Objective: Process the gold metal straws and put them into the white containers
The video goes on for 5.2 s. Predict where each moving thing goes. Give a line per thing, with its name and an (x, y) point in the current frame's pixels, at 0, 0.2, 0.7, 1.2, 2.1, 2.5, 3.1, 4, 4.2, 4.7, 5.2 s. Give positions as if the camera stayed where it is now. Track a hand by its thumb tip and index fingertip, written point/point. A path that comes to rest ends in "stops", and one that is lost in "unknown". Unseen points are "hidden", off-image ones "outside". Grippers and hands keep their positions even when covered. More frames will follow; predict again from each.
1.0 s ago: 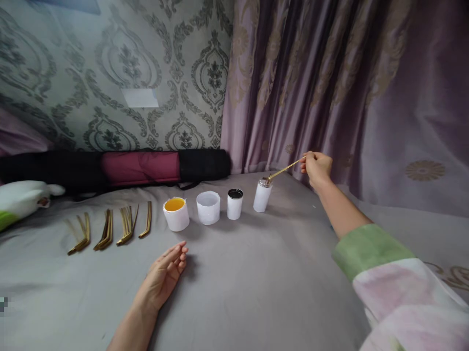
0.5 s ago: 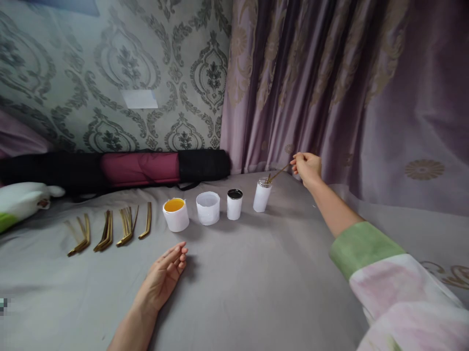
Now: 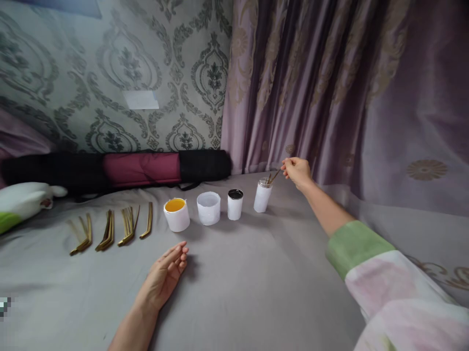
right hand: (285, 159)/(281, 163) (280, 162)/(277, 166) (274, 168)/(271, 170) (272, 173)/(269, 175) (270, 177)/(269, 178) (270, 175)/(269, 176) (272, 176)/(271, 177) (273, 177)/(271, 180) (274, 176)/(272, 180) (280, 174)/(277, 176) (274, 179)/(268, 184)

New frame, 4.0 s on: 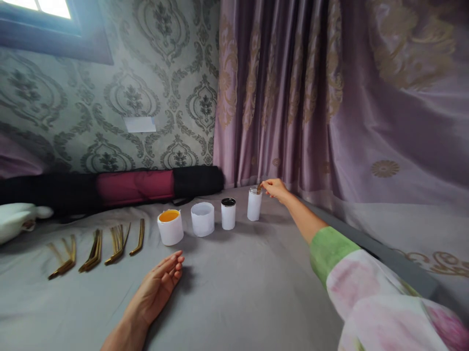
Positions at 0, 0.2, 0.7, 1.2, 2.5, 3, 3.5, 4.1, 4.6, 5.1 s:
left hand: (178, 260)/(181, 252) (178, 260)/(181, 252) (177, 260)/(180, 252) (177, 260)/(180, 252) (176, 255)/(178, 252) (176, 253)/(176, 251) (159, 247)/(159, 247) (140, 244)/(140, 242) stops
right hand: (261, 183)/(260, 186) (262, 183)/(261, 186) (267, 180)/(265, 182) (262, 183)/(257, 189) (215, 232)/(213, 241) (213, 234)/(212, 243) stops

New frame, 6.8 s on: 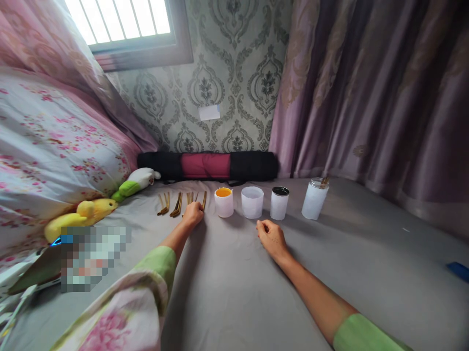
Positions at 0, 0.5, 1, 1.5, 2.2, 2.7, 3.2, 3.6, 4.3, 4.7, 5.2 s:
gold metal straw: (204, 201) (204, 201) (204, 201) (204, 201) (206, 200) (207, 201) (208, 202) (208, 203) (209, 205) (208, 202) (212, 195)
left hand: (200, 212)/(203, 210) (201, 212)/(203, 211) (200, 211)/(203, 211) (202, 209)/(203, 209) (208, 207)/(207, 205) (210, 208)/(209, 206) (212, 210)/(213, 208) (215, 215)/(215, 211) (218, 217)/(218, 213) (218, 216)/(218, 212) (220, 218)/(222, 212)

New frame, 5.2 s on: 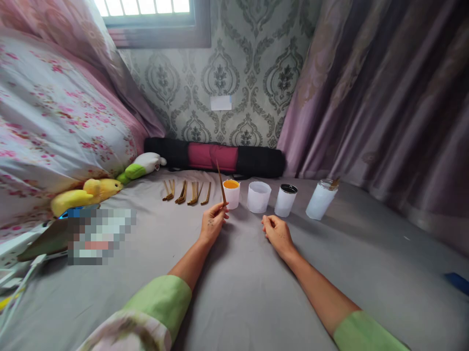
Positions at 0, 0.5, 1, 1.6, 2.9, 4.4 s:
gold metal straw: (221, 185) (234, 182) (248, 186) (263, 204) (266, 216) (274, 215)
left hand: (228, 208)/(229, 203) (231, 212)/(235, 206) (234, 214)/(239, 209) (239, 219)/(245, 214) (242, 224)/(248, 220) (246, 217)/(248, 221)

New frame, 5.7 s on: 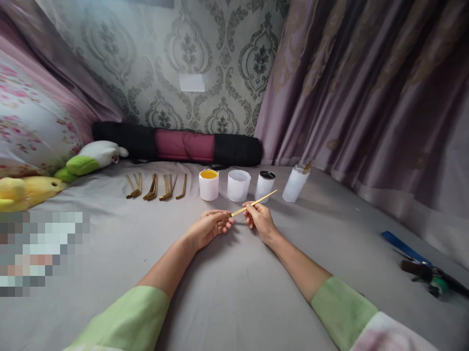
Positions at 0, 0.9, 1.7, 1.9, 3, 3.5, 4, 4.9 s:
gold metal straw: (252, 204) (249, 207) (248, 208) (248, 207) (263, 205) (302, 187) (332, 162) (332, 153)
right hand: (247, 204)/(244, 206) (274, 194)/(265, 199) (274, 194)/(270, 197) (273, 194)/(270, 197) (292, 191)/(290, 195) (338, 171)/(335, 175) (371, 148)/(366, 150) (379, 133)/(371, 137)

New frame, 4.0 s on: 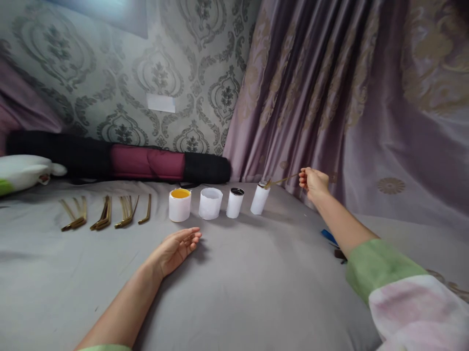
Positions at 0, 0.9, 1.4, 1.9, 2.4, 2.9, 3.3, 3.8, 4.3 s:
gold metal straw: (284, 179) (283, 173) (281, 174) (276, 177) (271, 180) (268, 182) stops
right hand: (305, 169)/(303, 171) (308, 159)/(304, 162) (301, 160)/(296, 163) (288, 162)/(285, 166) (278, 167)/(276, 171) (273, 172)/(272, 176) (272, 173)/(271, 177) (272, 174)/(271, 177) (270, 178)/(268, 181)

